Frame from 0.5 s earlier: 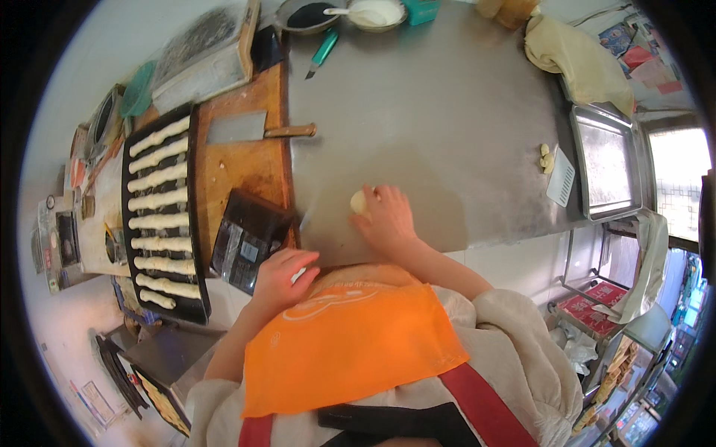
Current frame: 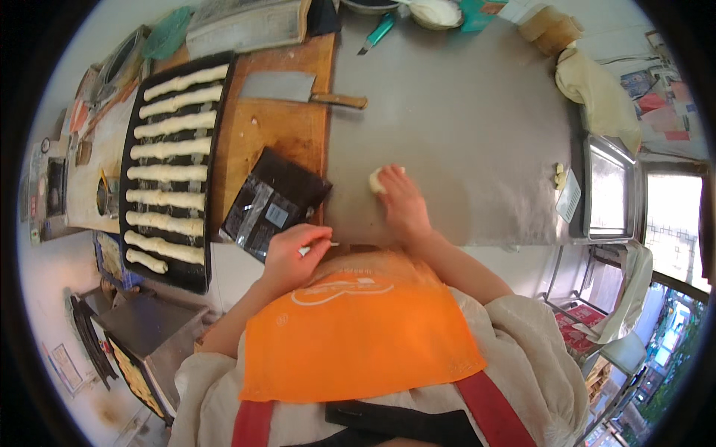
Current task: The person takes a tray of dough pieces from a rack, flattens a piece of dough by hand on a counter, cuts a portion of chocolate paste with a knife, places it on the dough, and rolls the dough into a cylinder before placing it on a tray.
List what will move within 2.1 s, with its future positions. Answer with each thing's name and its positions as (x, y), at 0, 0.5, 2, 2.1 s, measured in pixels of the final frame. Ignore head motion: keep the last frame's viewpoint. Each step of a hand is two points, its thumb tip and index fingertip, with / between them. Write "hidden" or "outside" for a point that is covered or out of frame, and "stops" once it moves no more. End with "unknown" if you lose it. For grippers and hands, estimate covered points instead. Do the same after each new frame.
piece of pale dough: (380, 180) (369, 220) (420, 160) (420, 158)
left hand: (326, 243)/(327, 232) (362, 228)/(352, 198) (409, 189)/(421, 155) (409, 187)/(420, 153)
right hand: (371, 208)/(375, 177) (376, 217)/(378, 203) (413, 189)/(423, 152) (413, 187)/(423, 150)

